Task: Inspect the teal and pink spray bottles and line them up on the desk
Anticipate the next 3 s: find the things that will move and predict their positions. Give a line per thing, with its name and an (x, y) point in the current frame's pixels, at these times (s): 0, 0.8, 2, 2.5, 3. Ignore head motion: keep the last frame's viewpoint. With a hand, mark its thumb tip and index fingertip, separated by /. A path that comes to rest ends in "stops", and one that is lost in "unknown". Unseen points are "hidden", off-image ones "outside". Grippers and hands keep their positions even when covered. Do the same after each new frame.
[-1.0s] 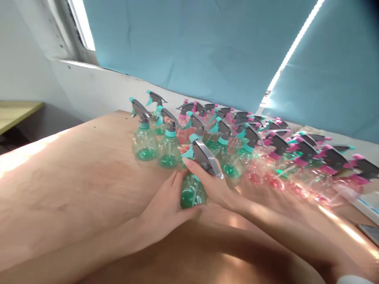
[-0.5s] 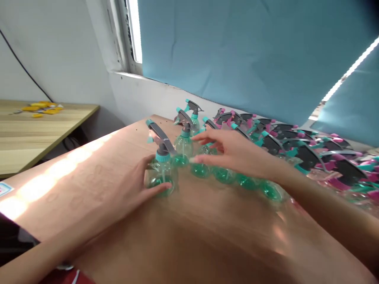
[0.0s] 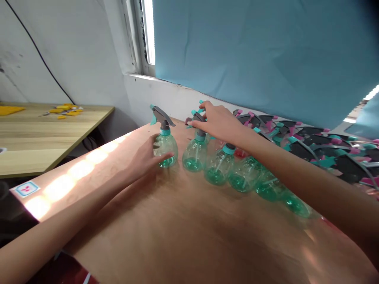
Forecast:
teal spray bottle with grey trigger: (165, 144) (170, 143) (173, 140) stops
teal spray bottle with grey trigger: (195, 149) (193, 151) (251, 234) outside outside
left hand: (175, 152)/(162, 136) (179, 152)/(166, 135) outside/(265, 216) outside unknown
right hand: (194, 124)/(201, 109) (190, 125)/(193, 122) (304, 238)/(275, 199) outside outside

